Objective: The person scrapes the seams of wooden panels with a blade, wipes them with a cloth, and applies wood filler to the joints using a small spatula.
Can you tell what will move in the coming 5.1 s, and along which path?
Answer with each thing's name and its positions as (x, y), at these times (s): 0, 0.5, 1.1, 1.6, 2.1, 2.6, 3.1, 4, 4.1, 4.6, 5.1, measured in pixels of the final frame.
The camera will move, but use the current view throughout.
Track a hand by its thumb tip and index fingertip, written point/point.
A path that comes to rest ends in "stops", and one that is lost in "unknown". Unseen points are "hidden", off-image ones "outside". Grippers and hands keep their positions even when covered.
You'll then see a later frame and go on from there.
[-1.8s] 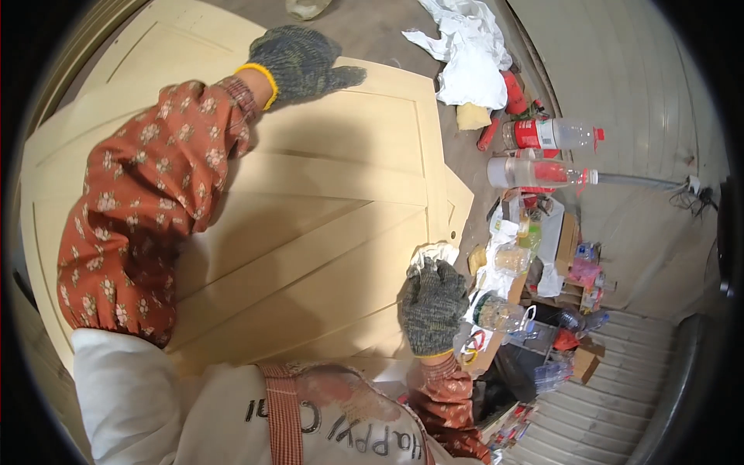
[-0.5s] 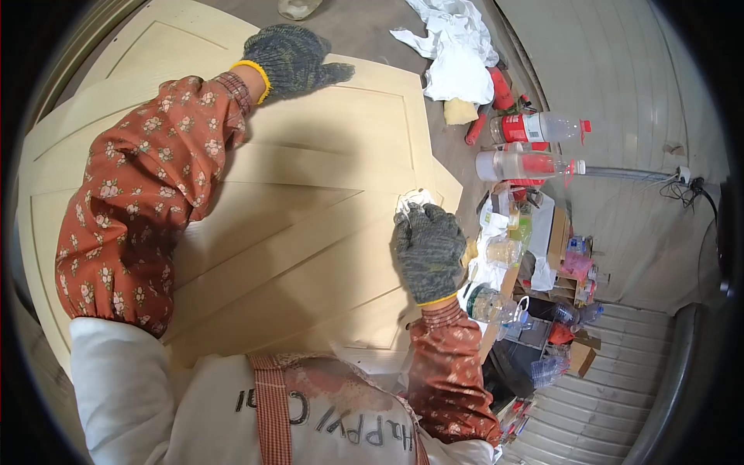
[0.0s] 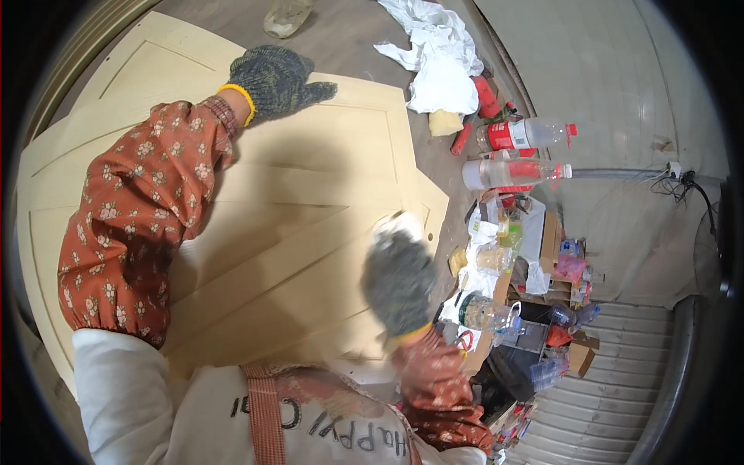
cream wiping cloth: (398, 228) (365, 250) (418, 202) (441, 213) (409, 127) (485, 316) (501, 328) (501, 328) (501, 328) (474, 273) (458, 243)
left hand: (329, 88)/(295, 77) (329, 87)/(294, 79) (327, 88)/(292, 77) (328, 89)/(290, 82) (326, 89)/(286, 82) (313, 79)/(298, 60) (259, 86)/(254, 52) (385, 286)/(414, 266) (409, 313)/(439, 295) (451, 252)/(474, 242) (439, 351)/(436, 339)
right hand: (377, 258)/(389, 245) (356, 274)/(369, 253) (403, 238)/(400, 207) (422, 234)/(430, 204) (395, 170)/(385, 143) (440, 314)/(459, 299) (499, 266)/(506, 263) (462, 283)/(468, 282) (469, 301)/(481, 294) (447, 337)/(453, 327) (445, 347)/(454, 331)

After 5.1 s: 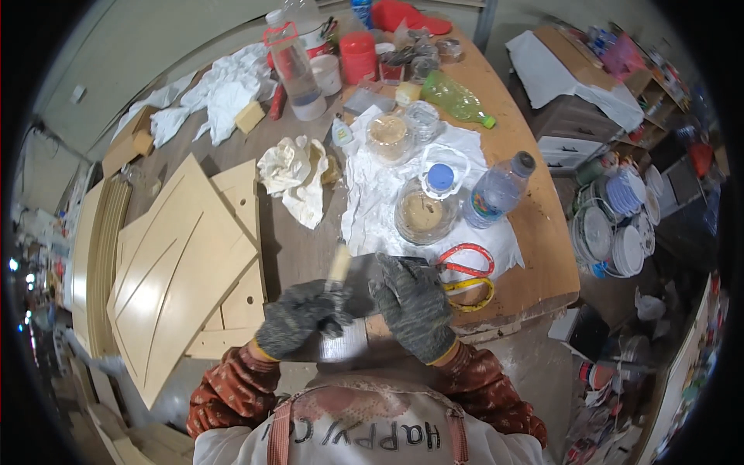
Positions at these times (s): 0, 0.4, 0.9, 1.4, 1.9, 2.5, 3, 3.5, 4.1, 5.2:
small filler-stained spatula: (338, 269) (309, 263) (295, 254) (302, 259) (333, 248) (365, 251) (374, 248) (369, 250) (360, 257) (366, 259)
dark scraper blade: (382, 264) (382, 264) (378, 264) (349, 253) (362, 265) hidden hidden hidden hidden hidden
dark grey sanding pad: (363, 286) (290, 280) stops
left hand: (335, 303)/(341, 289) (315, 297)/(325, 286) (302, 279)/(310, 276) (304, 289)/(315, 281) (339, 280)/(343, 277) (359, 272)/(375, 276) (374, 272)/(377, 286) (374, 270)/(373, 282) (350, 280)/(353, 252) (354, 295)/(364, 281)
right hand: (377, 295)/(380, 264) (389, 276)/(387, 256) (410, 268)/(407, 261) (382, 255)/(379, 251) (380, 289)/(376, 266) (413, 289)/(407, 268) (395, 289)/(399, 275) (394, 285)/(400, 271) (419, 262)/(430, 258) (385, 299)/(383, 281)

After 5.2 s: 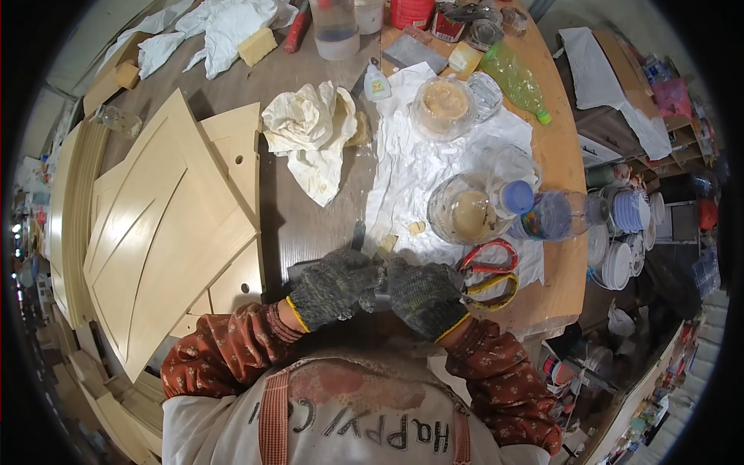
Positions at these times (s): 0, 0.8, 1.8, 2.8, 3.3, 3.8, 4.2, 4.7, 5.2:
small filler-stained spatula: (386, 248) (386, 259) (586, 189) (447, 109) (381, 165) (267, 275) (203, 265) (209, 196) (227, 161)
plastic cup of wood filler: (444, 106) (444, 106) (444, 106) (444, 106) (444, 72) (259, 265) (177, 271) (160, 232) (139, 240)
clear plastic dome lid: (444, 101) (444, 101) (456, 96) (278, 74) stops
left hand: (365, 286)/(381, 275) (368, 295)/(385, 278) (462, 132)/(452, 59) (407, 113)/(409, 65) (465, 117)/(438, 61) (287, 299)/(226, 222) (189, 301)/(150, 236) (167, 264)/(143, 204) (145, 267)/(125, 217)
right hand: (397, 291)/(398, 269) (412, 273)/(416, 269) (590, 237)/(594, 201) (456, 105)/(460, 105) (454, 103)/(453, 96) (313, 280)/(285, 275) (221, 277)/(217, 259) (222, 227)/(217, 213) (235, 174)/(239, 169)

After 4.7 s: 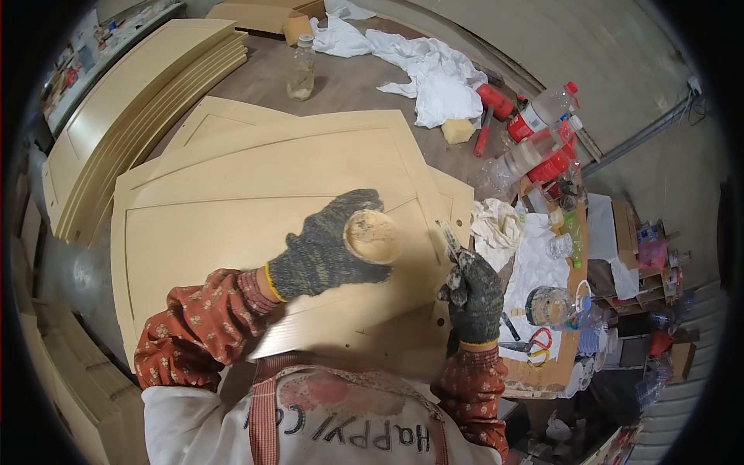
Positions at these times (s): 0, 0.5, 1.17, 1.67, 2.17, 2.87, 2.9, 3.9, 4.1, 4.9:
small filler-stained spatula: (450, 241) (440, 214) (434, 220) (420, 219) (406, 239) (338, 246) (339, 246) (372, 263) (371, 278) (433, 216)
plastic cup of wood filler: (371, 237) (320, 225) (313, 238) (317, 243) (334, 248) (339, 259) (339, 258) (354, 252) (354, 255) (346, 239)
left hand: (384, 276)/(374, 198) (341, 265)/(328, 190) (331, 272)/(318, 200) (333, 272)/(323, 202) (341, 274)/(336, 204) (336, 275)/(349, 230) (340, 274)/(353, 229) (360, 273)/(357, 217) (358, 278)/(358, 224) (360, 272)/(358, 223)
right hand: (457, 271)/(451, 257) (451, 231)/(447, 227) (446, 242)/(446, 228) (433, 245)/(434, 220) (426, 272)/(423, 253) (366, 294)/(355, 257) (366, 294)/(354, 257) (399, 281)/(395, 270) (406, 294)/(404, 281) (445, 236)/(447, 222)

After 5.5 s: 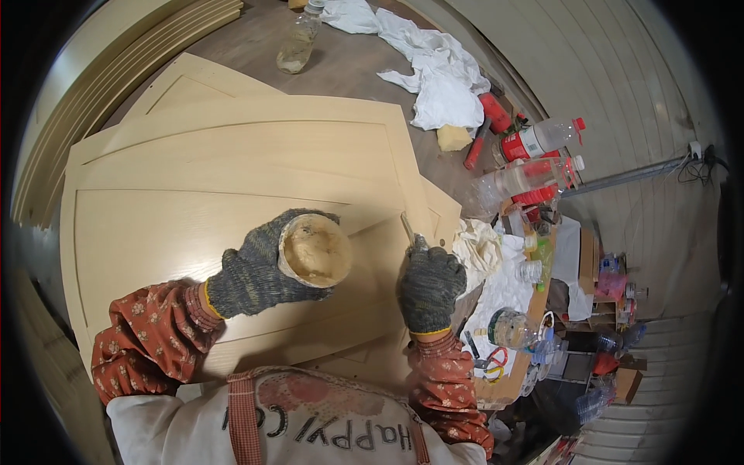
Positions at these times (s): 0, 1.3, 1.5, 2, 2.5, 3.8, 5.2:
plastic cup of wood filler: (315, 250) (269, 60) (265, 66) (266, 65) (266, 64) (271, 69) (262, 79)
left hand: (329, 294)/(328, 229) (286, 89)/(266, 52) (279, 86)/(262, 55) (284, 88)/(262, 54) (284, 86)/(266, 52) (284, 83)/(264, 53) (285, 80)/(269, 50)
right hand: (417, 252)/(423, 242) (404, 246)/(409, 239) (405, 250)/(408, 237) (410, 251)/(414, 242) (406, 249)/(412, 241) (419, 248)/(422, 241) (422, 244)/(427, 234)

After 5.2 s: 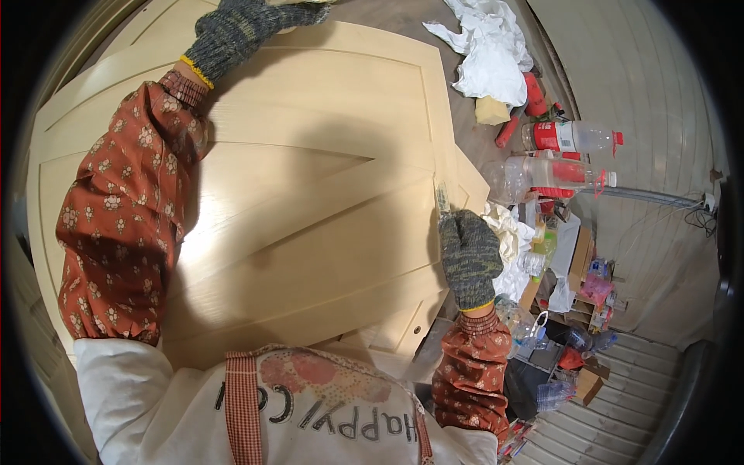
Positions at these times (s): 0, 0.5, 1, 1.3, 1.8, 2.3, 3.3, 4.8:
small filler-stained spatula: (442, 198) (447, 198) (447, 184) (446, 182) (444, 187) (446, 199) (437, 199) (418, 193)
plastic cup of wood filler: (296, 2) hidden hidden hidden hidden hidden outside outside
left hand: (329, 8)/outside (326, 11)/outside (323, 25)/outside (318, 26)/outside (324, 8)/outside (321, 10)/outside (309, 13)/outside (285, 7)/outside
right hand: (448, 225)/(454, 214) (463, 228)/(464, 201) (473, 210)/(458, 181) (471, 208)/(459, 179) (467, 215)/(455, 182) (466, 224)/(457, 193) (442, 226)/(447, 211) (418, 220)/(431, 220)

